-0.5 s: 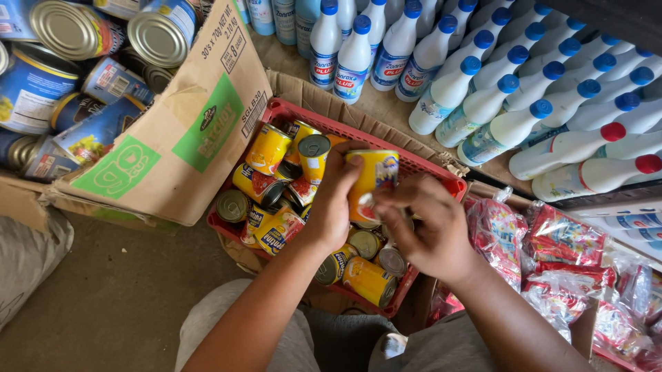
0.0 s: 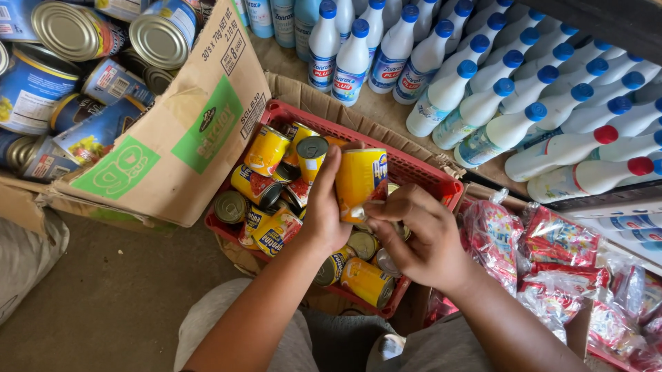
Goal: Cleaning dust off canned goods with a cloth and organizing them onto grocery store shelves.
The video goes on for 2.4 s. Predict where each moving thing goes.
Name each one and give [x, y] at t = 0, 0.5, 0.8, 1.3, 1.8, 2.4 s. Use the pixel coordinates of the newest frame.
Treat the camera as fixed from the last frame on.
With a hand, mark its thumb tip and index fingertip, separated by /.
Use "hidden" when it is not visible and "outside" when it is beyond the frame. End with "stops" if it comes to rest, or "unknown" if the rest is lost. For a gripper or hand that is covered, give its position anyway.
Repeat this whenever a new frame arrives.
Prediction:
yellow-labeled food can: [361, 184] [377, 188] [362, 177] [379, 194] [363, 177] [367, 181]
small whitish cloth: [362, 212] [378, 188] [365, 208] [402, 178] [377, 203] [369, 207]
left hand: [332, 149]/[360, 146] [366, 167]/[368, 151] [352, 154]/[350, 150] [377, 168]/[376, 161] [353, 154]/[355, 150] [374, 174]/[362, 144]
right hand: [371, 218]/[369, 213] [389, 195]/[389, 189] [386, 215]/[367, 197] [403, 183]/[414, 165] [387, 203]/[375, 189] [378, 212]/[369, 205]

